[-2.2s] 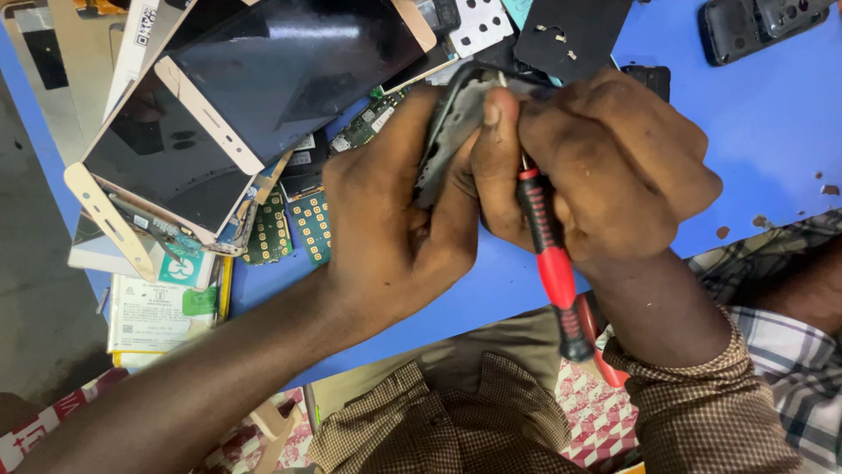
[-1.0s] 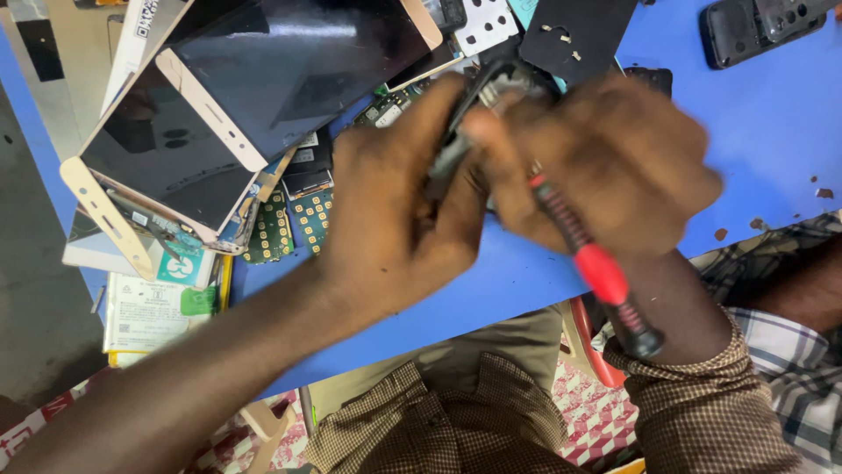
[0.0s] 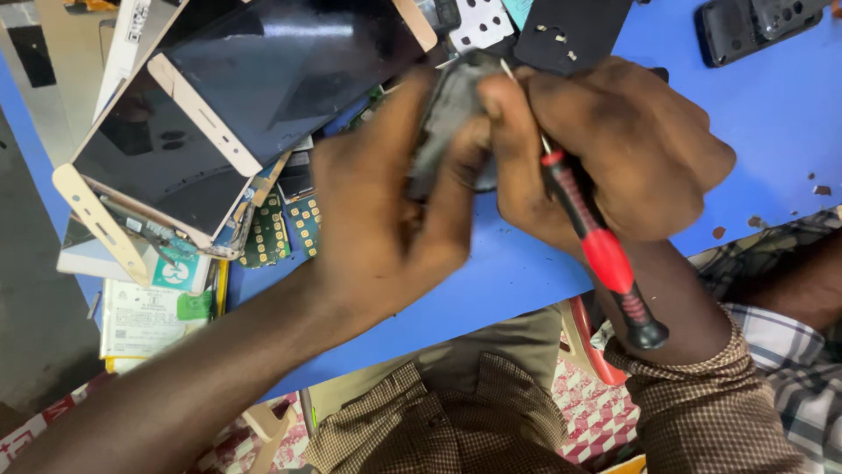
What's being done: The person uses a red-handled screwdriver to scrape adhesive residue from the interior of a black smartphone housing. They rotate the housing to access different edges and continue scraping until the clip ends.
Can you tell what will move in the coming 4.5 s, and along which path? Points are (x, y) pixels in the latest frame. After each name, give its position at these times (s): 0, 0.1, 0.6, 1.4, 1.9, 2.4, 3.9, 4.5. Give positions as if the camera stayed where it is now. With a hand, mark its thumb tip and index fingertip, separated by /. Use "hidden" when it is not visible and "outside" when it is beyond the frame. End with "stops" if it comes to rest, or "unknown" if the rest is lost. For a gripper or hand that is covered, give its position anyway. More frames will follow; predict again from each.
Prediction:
red and black screwdriver: (587, 221) (584, 235) (582, 265) (634, 199) (793, 121) outside (750, 119) (798, 135)
black smartphone housing with silver interior: (458, 116) (467, 133) (508, 113) (487, 82) (474, 41) (505, 67) (540, 192) (567, 123)
left hand: (489, 120)/(474, 103) (495, 146)/(480, 127) (468, 177)/(484, 116) (463, 98)/(448, 90) (391, 17)/outside (393, 71)/outside (523, 108)/(541, 132) (507, 173)/(520, 140)
right hand: (495, 78)/(536, 91) (479, 95)/(527, 97) (437, 161)/(498, 130) (538, 36)/(576, 79) outside outside outside/(621, 16) outside

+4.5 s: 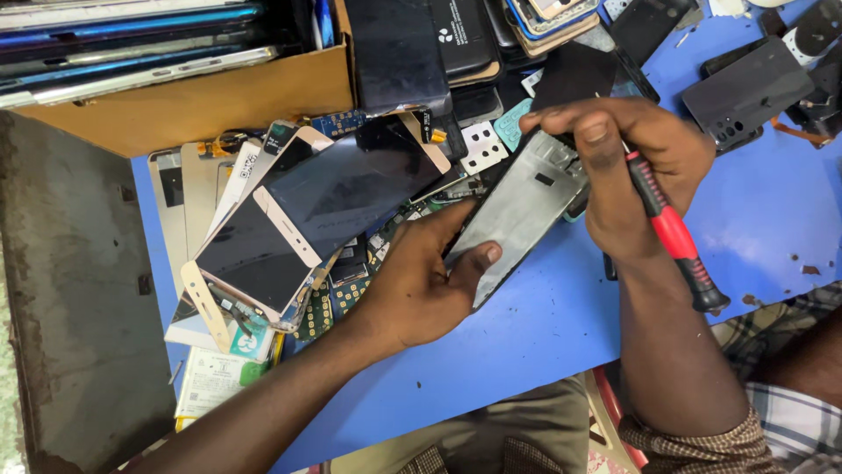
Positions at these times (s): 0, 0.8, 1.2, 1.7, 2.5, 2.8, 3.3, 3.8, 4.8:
red and black screwdriver: (660, 215) (692, 202) (594, 205) (570, 204) (565, 197) (568, 200) (574, 195) (557, 212) (552, 275)
black smartphone housing with silver interior: (521, 213) (463, 208) (435, 204) (447, 212) (447, 220) (444, 219) (455, 234) (454, 236) (463, 286)
left hand: (489, 250)/(497, 225) (478, 212)/(492, 186) (462, 193)/(480, 173) (474, 209)/(484, 171) (466, 203)/(484, 170) (462, 197)/(481, 185) (471, 219)/(493, 209) (470, 215)/(488, 209) (482, 270)/(490, 267)
right hand: (591, 125)/(560, 125) (653, 122)/(616, 113) (529, 170)/(522, 132) (505, 167)/(517, 151) (505, 158)/(509, 145) (497, 174)/(504, 171) (502, 157)/(509, 153) (494, 162)/(507, 166) (465, 247)/(483, 235)

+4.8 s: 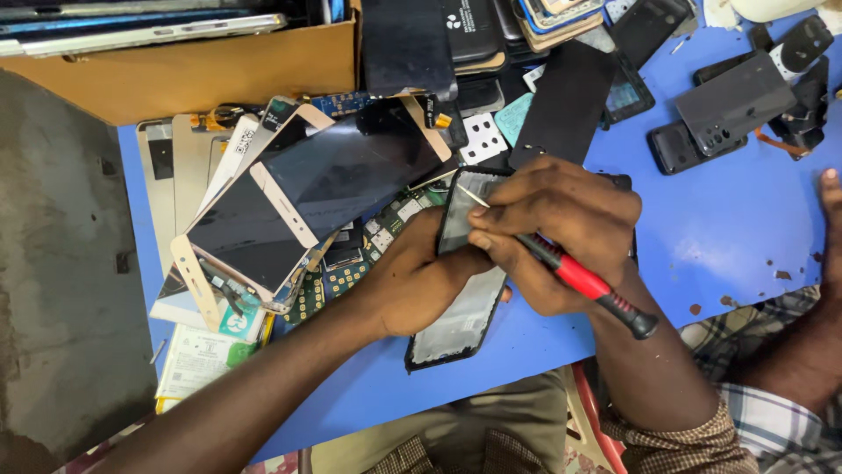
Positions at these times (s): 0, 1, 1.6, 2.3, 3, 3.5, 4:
red and black screwdriver: (560, 265) (543, 278) (510, 309) (564, 213) (532, 246) (530, 268) (523, 302)
black smartphone housing with silver interior: (463, 274) (455, 264) (447, 227) (452, 239) (451, 242) (448, 225) (448, 237)
left hand: (484, 259)/(491, 257) (446, 161)/(507, 189) (422, 143)/(481, 155) (429, 135)/(502, 175) (416, 139)/(488, 172) (409, 139)/(480, 159) (424, 144)/(481, 150)
right hand: (473, 233)/(493, 221) (455, 233)/(475, 225) (441, 319)/(431, 272) (492, 176)/(526, 167) (467, 226)/(471, 221) (462, 260)/(460, 262) (436, 309)/(448, 293)

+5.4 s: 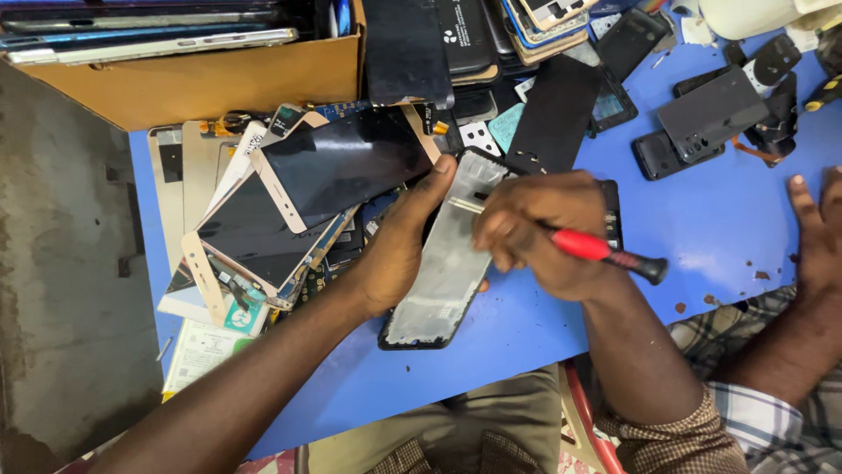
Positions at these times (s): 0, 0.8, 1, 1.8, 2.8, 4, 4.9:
red and black screwdriver: (560, 238) (572, 219) (587, 224) (503, 287) (489, 266) (483, 272) (486, 277)
black smartphone housing with silver interior: (450, 250) (453, 248) (452, 237) (409, 191) (396, 188) (398, 193) (405, 193)
left hand: (441, 162)/(493, 201) (440, 160)/(493, 206) (424, 139)/(493, 183) (321, 113)/(443, 127) (317, 102)/(431, 130) (324, 109)/(432, 133) (331, 115)/(430, 126)
right hand: (498, 214)/(490, 240) (517, 181)/(496, 208) (536, 192)/(550, 166) (453, 320)/(449, 286) (440, 289)/(444, 270) (435, 296)/(440, 277) (443, 306)/(445, 294)

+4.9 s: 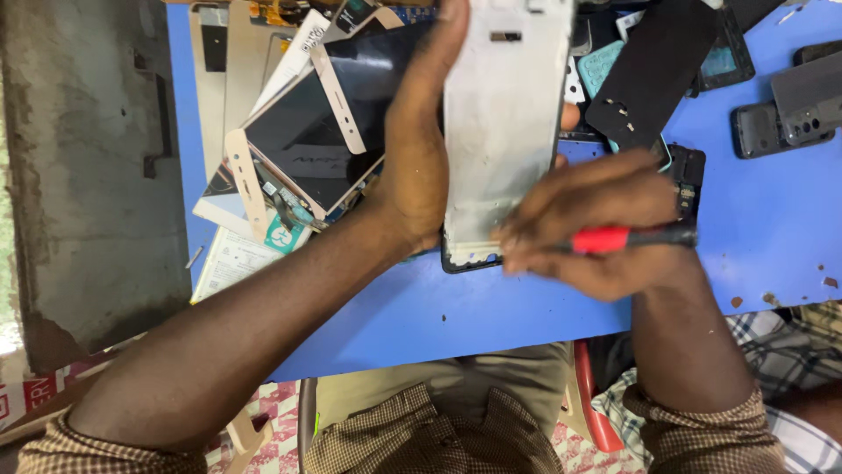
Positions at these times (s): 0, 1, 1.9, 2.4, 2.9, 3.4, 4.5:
red and black screwdriver: (576, 241) (652, 234) (684, 187) (644, 192) (626, 198) (614, 208) (643, 183)
black smartphone housing with silver interior: (503, 125) (509, 130) (509, 122) (493, 122) (477, 119) (473, 122) (498, 141)
left hand: (447, 1)/(546, 46) outside/(564, 50) (476, 35)/(550, 66) (465, 25)/(516, 36) (435, 18)/(509, 22) (416, 20)/(498, 33) (473, 20)/(537, 69)
right hand: (516, 265)/(522, 253) (576, 260)/(587, 246) (588, 168)/(620, 160) (566, 171)/(587, 166) (549, 167)/(571, 168) (546, 188)/(561, 179) (568, 152)/(593, 152)

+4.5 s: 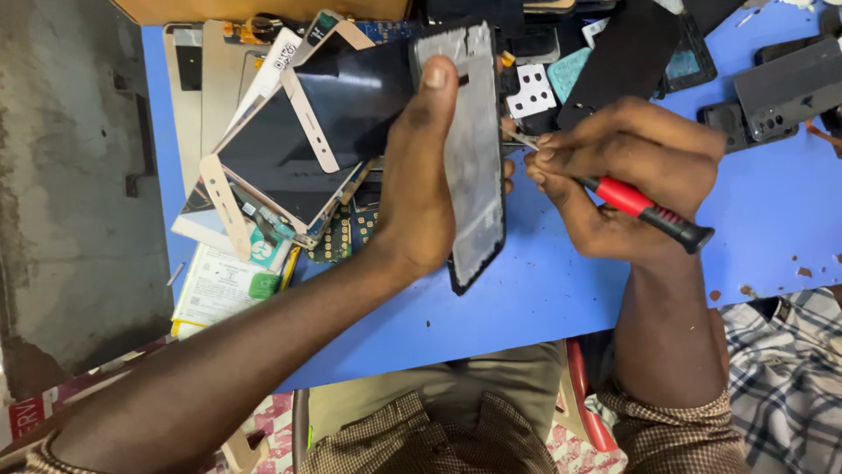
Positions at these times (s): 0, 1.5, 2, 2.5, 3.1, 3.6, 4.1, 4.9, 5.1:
red and black screwdriver: (609, 190) (663, 170) (664, 177) (662, 162) (645, 177) (625, 205) (567, 312) outside outside
black smartphone housing with silver interior: (467, 155) (498, 179) (501, 184) (508, 184) (514, 188) (519, 217) (478, 151) (546, 265) (557, 278)
left hand: (430, 46)/(503, 85) (471, 60)/(535, 108) (485, 78)/(537, 117) (472, 74)/(545, 119) (463, 82)/(556, 120) (474, 101)/(559, 151) (373, 35)/(517, 74) (585, 371)/(612, 237) (593, 373)/(622, 257)
right hand: (538, 163)/(560, 162) (580, 142)/(608, 134) (583, 141)/(622, 139) (590, 120)/(622, 113) (575, 117)/(609, 121) (534, 194)/(571, 179) (494, 330)/(504, 317) (810, 52)/(824, 73) (824, 42)/(835, 63)

